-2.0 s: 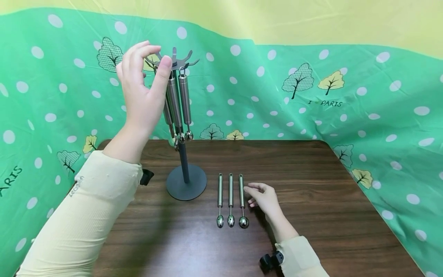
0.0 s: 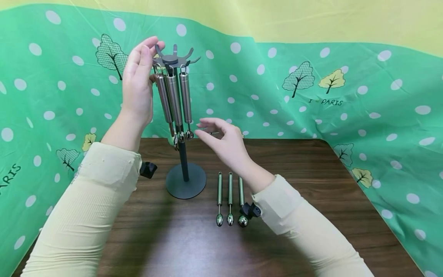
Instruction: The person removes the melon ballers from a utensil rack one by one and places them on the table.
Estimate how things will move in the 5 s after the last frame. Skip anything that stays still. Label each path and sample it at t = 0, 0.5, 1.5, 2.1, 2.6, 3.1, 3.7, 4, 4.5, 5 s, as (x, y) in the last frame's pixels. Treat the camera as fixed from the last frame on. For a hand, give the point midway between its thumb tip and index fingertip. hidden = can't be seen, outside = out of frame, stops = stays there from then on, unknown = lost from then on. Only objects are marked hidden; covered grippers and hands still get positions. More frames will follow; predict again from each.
small steel melon baller: (186, 105) (186, 104) (186, 104) (192, 100) (197, 98) (209, 102) (225, 117) (232, 124) (242, 137) (248, 155)
left hand: (158, 41) (157, 41) (156, 43) (157, 44) (161, 45) (162, 46) (166, 45) (169, 46) (174, 47) (178, 48)
right hand: (203, 126) (193, 111) (190, 111) (194, 109) (201, 108) (212, 112) (228, 126) (235, 131) (246, 142) (253, 158)

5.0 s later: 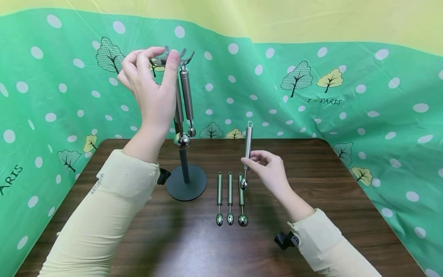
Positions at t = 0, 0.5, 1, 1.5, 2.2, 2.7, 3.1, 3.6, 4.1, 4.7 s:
small steel melon baller: (247, 155) (252, 162) (255, 168) (255, 178) (256, 190) (256, 196) (253, 198) (252, 199) (251, 198) (251, 203)
left hand: (176, 50) (176, 49) (166, 49) (159, 47) (152, 48) (154, 49) (156, 54) stops
right hand: (252, 158) (256, 165) (261, 171) (261, 181) (262, 190) (261, 196) (259, 198) (258, 199) (259, 198) (261, 186)

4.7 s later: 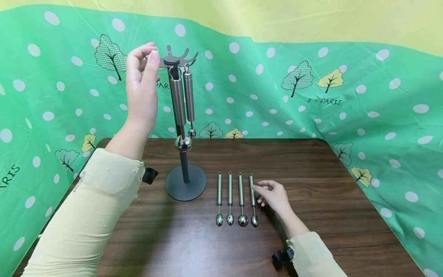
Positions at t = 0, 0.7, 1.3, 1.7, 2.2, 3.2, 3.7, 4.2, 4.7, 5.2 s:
small steel melon baller: (190, 102) (190, 102) (190, 102) (190, 102) (188, 103) (195, 100) (214, 97) (238, 118) (254, 141) (263, 163)
left hand: (159, 52) (160, 50) (161, 52) (160, 51) (163, 53) (164, 55) (164, 56) (161, 52) (155, 45) (152, 44)
right hand: (261, 186) (242, 162) (218, 131) (202, 119) (195, 112) (200, 110) (217, 107) (241, 126) (259, 147) (268, 169)

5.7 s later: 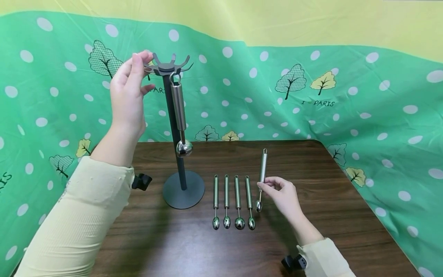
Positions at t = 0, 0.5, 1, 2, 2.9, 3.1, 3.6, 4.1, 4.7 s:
small steel melon baller: (262, 179) (264, 187) (264, 194) (260, 200) (263, 203) stops
right hand: (269, 183) (270, 190) (270, 196) (267, 203) (270, 195) (271, 189) (267, 178) (254, 164) (225, 149)

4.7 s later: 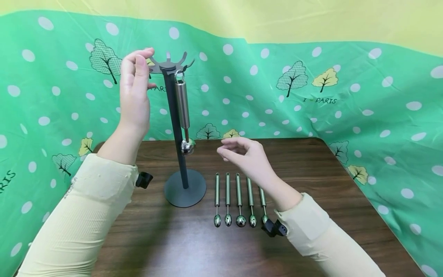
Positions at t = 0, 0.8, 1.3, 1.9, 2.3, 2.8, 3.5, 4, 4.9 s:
large steel scoop: (183, 113) (183, 113) (182, 115) (184, 115) (190, 108) (209, 106) (242, 119) (258, 133) (271, 170)
left hand: (150, 55) (154, 55) (157, 59) (160, 61) (159, 61) (162, 61) (166, 60) (169, 60) (165, 57)
right hand: (226, 147) (196, 121) (188, 119) (189, 120) (194, 114) (213, 111) (247, 122) (263, 134) (278, 169)

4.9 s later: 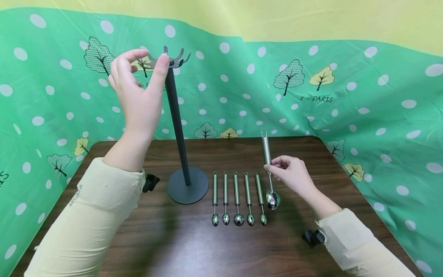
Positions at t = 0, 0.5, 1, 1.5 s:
large steel scoop: (269, 168) (274, 180) (275, 189) (275, 196)
left hand: (162, 54) (157, 54) (148, 72) (152, 112)
right hand: (275, 167) (280, 177) (282, 185) (281, 193)

